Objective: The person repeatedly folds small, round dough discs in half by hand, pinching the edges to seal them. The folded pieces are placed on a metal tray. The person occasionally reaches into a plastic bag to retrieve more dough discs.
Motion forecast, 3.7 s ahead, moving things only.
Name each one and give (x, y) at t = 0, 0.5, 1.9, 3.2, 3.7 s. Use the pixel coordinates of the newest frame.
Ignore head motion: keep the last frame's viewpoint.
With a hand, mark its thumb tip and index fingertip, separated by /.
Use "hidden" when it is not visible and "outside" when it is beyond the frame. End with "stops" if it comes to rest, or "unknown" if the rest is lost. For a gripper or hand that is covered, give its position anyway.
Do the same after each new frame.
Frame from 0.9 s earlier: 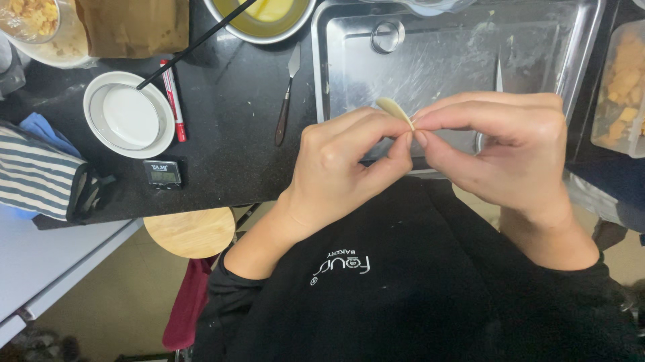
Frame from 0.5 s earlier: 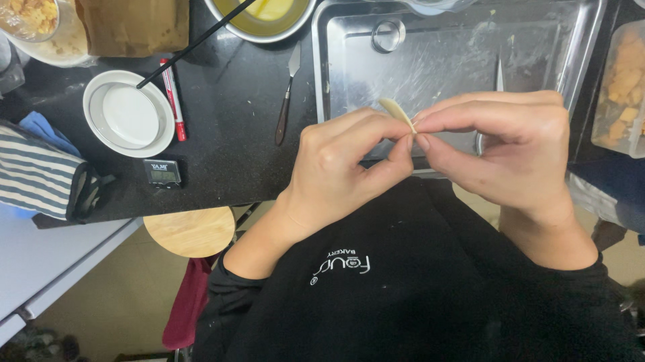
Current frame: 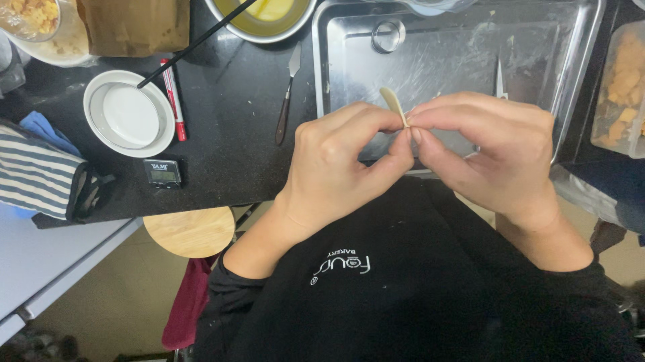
small round dough disc: (394, 106) (392, 98) (392, 89) hidden hidden
clear plastic bag of dough: (431, 5) (431, 5) (431, 5) outside outside
left hand: (407, 138)/(399, 125) (401, 128)/(397, 117) (380, 90)/(394, 79) outside outside
right hand: (419, 127)/(419, 115) (411, 117)/(410, 101) (405, 84)/(408, 67) outside outside

